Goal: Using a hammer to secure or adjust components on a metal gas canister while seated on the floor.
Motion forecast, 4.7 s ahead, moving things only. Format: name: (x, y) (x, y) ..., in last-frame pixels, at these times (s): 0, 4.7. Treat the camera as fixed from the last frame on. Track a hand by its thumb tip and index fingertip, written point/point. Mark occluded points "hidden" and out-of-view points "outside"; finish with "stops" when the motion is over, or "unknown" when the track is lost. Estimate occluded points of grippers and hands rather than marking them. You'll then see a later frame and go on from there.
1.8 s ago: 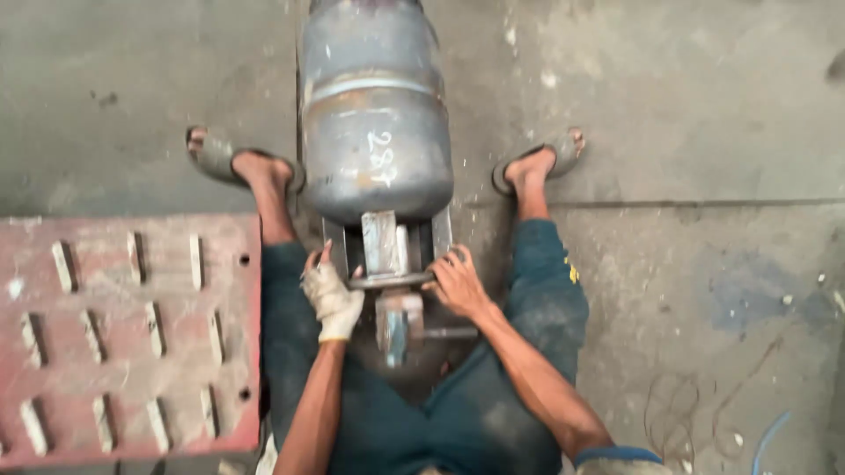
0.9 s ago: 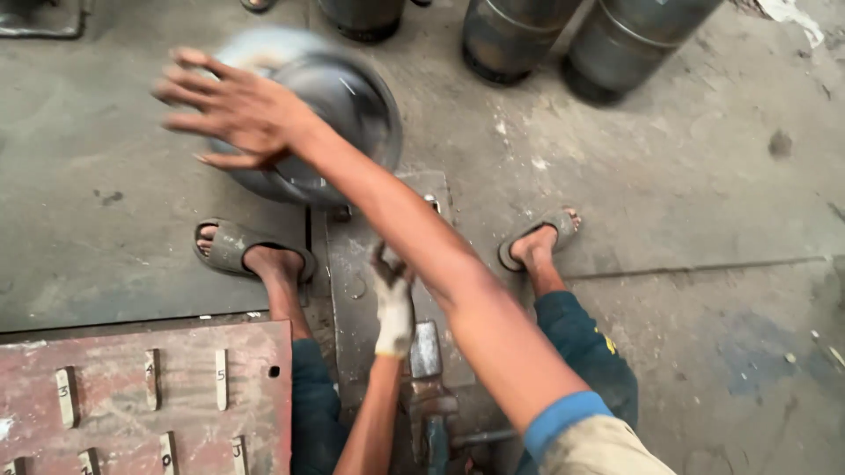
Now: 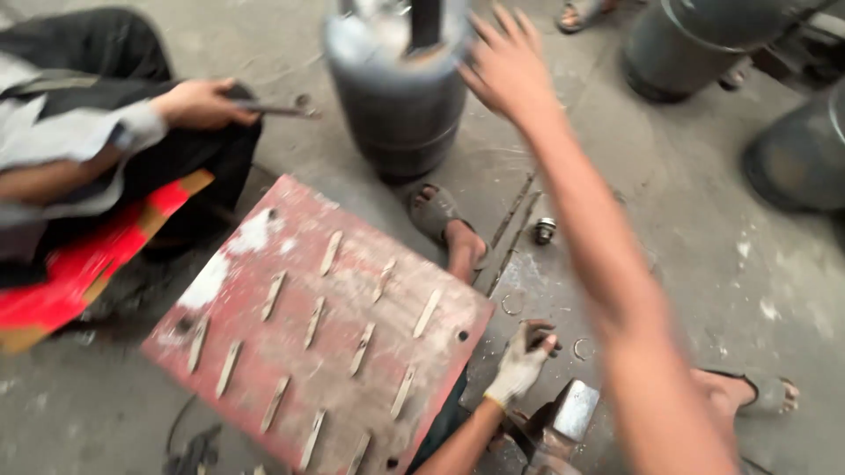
gray gas canister marked 287: (399, 82) (388, 184)
left hand: (551, 339)/(548, 326) (606, 391)/(600, 385)

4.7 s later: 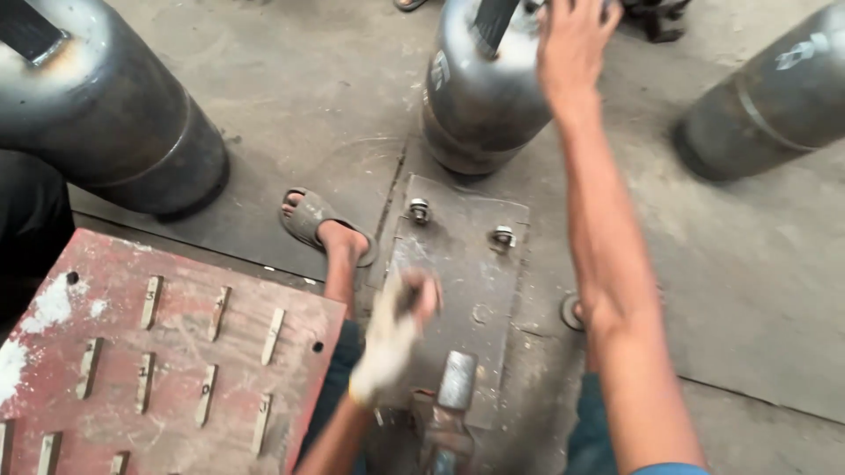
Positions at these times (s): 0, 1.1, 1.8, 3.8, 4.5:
gray gas canister marked 289: hidden (486, 174) (482, 286) (468, 356) (468, 356)
hammer with blue-gray head: (444, 460) (444, 460) (444, 460) (516, 347) (486, 382)
steel punch marked 2: hidden (256, 411) (256, 411) (469, 323) (290, 392)
left hand: (432, 284)/(435, 281) (407, 266)/(417, 259) (411, 363)/(395, 342) (460, 331)/(470, 317) (298, 408)/(284, 391)

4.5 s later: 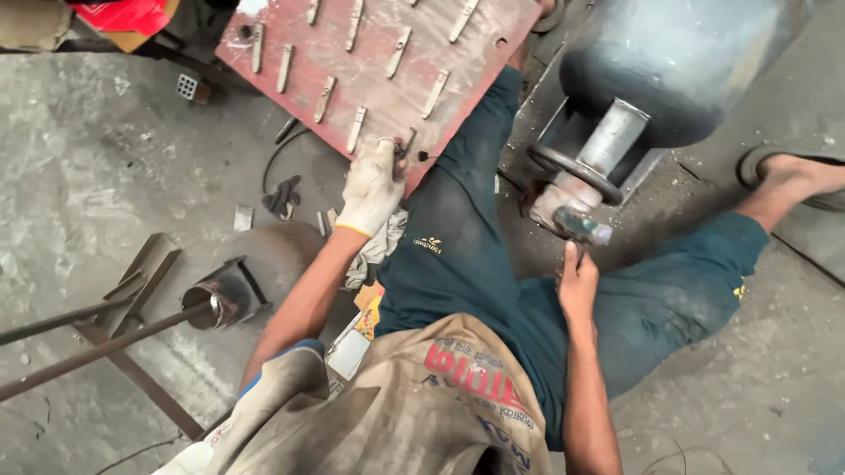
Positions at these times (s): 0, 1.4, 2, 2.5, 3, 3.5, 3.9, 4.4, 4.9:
gray gas canister marked 289: (680, 55) (680, 55) (680, 55) (680, 55) (631, 75) (659, 77) (667, 74) (658, 62) (659, 37)
hammer with blue-gray head: (581, 226) outside (555, 236) (572, 236) (538, 258) (551, 251) (649, 215) (650, 165) (645, 157)
steel punch marked 2: (407, 142) (399, 166) stops
steel punch marked 1: (357, 129) (615, 168) (491, 153) (379, 145) (367, 150) stops
left hand: (409, 161)/(401, 141) (587, 178)/(607, 163) (486, 161)/(484, 146) (397, 159)/(388, 142) (516, 124)/(515, 137) (546, 131)/(530, 138) (528, 142)/(531, 158) (535, 138)/(536, 150) (545, 124)/(535, 120)
right hand: (568, 244)/(559, 257) outside (546, 254)/(548, 252) (564, 259)/(552, 278) (527, 276)/(529, 286) (540, 271)/(539, 281) (631, 249)/(637, 249) (617, 187)/(621, 191) (621, 185)/(623, 186)

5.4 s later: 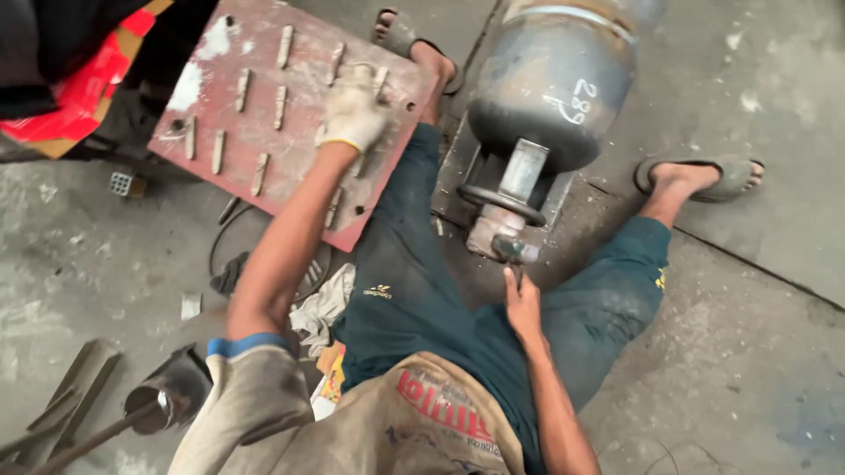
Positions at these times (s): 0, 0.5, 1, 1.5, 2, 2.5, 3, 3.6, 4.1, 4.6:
hammer with blue-gray head: (515, 249) (512, 256) (753, 159) (525, 237) (506, 244) (497, 248) (534, 230) (568, 180) (514, 231) (513, 237)
steel punch marked 5: (379, 82) (527, 144) (533, 167) (511, 161) (384, 73) stops
steel punch marked 4: (335, 63) (335, 63) (335, 63) (335, 63) (335, 63) (365, 51) (528, 160) (530, 164) (398, 67) (331, 59)
left hand: (386, 102)/(369, 80) (511, 164)/(521, 151) (523, 177)/(534, 166) (512, 165)/(519, 152) (389, 98)/(381, 81) (362, 75)/(358, 64) (517, 171)/(530, 158) (519, 178)/(531, 162) (400, 89)/(398, 71) (298, 61)/(283, 46)
right hand: (509, 269)/(509, 278) (506, 277)/(506, 281) (667, 200)/(655, 197) (524, 246)/(525, 252) (500, 266)/(505, 269) (493, 269)/(499, 270) (529, 252)/(526, 263) (546, 203)/(554, 203) (506, 252)/(507, 256) (508, 257)/(509, 268)

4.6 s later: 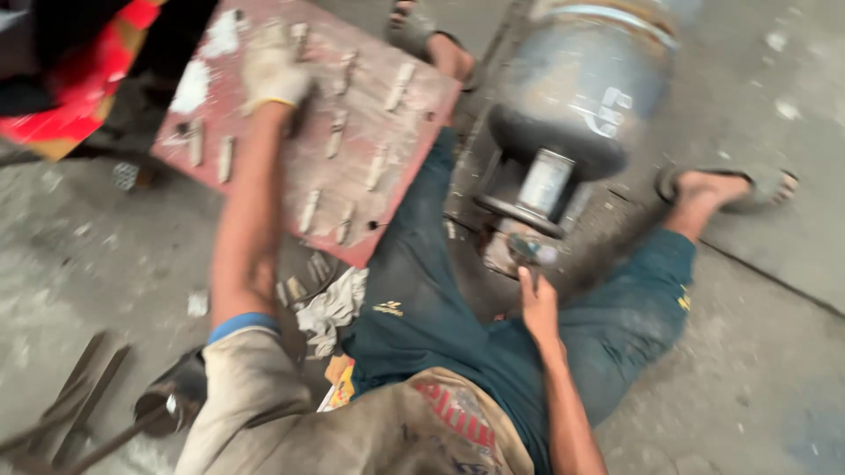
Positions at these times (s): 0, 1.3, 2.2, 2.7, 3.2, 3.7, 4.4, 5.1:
hammer with blue-gray head: (531, 249) outside (540, 246) (544, 247) (529, 246) outside (542, 228) (562, 224)
steel punch marked 3: (298, 41) (561, 165) (290, 23) (311, 27) stops
steel punch marked 6: (250, 94) (250, 94) (250, 94) (259, 62) (550, 139) (555, 172) (362, 91) (272, 66)
steel punch marked 8: (195, 142) (195, 142) (195, 142) (195, 142) (195, 142) (195, 142) (195, 142) (206, 109)
left hand: (307, 51)/(290, 34) (541, 174)/(555, 160) (298, 34)/(290, 17) (270, 62)/(246, 50) (518, 161)/(546, 135) (542, 174)/(554, 165) (379, 98)/(372, 81) (216, 113)/(195, 96)
right hand: (525, 270)/(525, 281) (765, 244)/(724, 235) (532, 269)/(530, 280) (537, 268)/(536, 274) (526, 272)/(528, 281) (741, 232)/(707, 236) (535, 249)/(536, 257) (553, 247)/(551, 258)

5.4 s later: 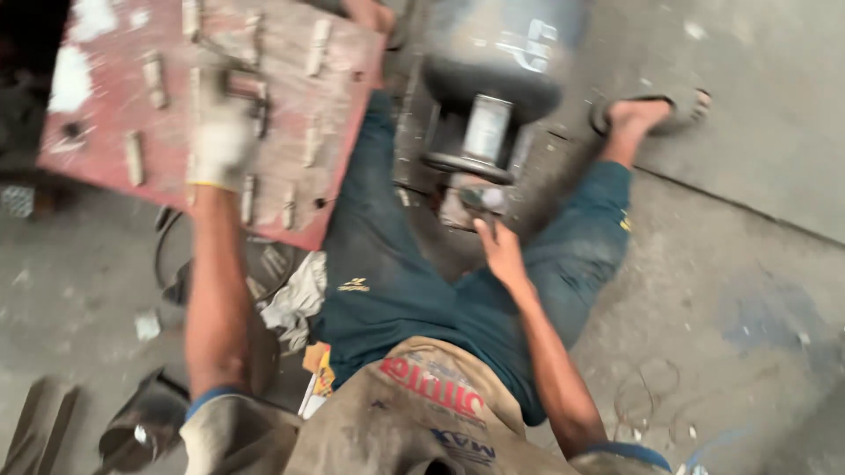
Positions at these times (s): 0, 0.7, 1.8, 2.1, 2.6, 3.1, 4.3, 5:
hammer with blue-gray head: (481, 199) (694, 106) (496, 180) (496, 177) (484, 189) (527, 174) (479, 174) (478, 181)
steel punch marked 8: (227, 58) (492, 126) (69, 94) (99, 114) stops
steel punch marked 9: (178, 173) (178, 173) (178, 173) (178, 173) (285, 118) (503, 120) (179, 114) (199, 133)
steel punch marked J: (312, 141) (312, 141) (312, 141) (312, 141) (312, 141) (312, 141) (312, 141) (406, 69)
left hand: (252, 87)/(250, 68) (478, 137)/(493, 121) (93, 112)/(79, 106) (117, 126)/(79, 113) (299, 130)/(299, 115) (488, 137)/(504, 114) (197, 138)/(181, 123) (403, 94)/(396, 79)
right hand: (479, 222)/(482, 220) (651, 163)/(635, 176) (490, 205)/(491, 223) (493, 203)/(493, 221) (482, 212)/(481, 221) (524, 203)/(521, 216) (480, 198)/(483, 204) (482, 203)/(486, 204)

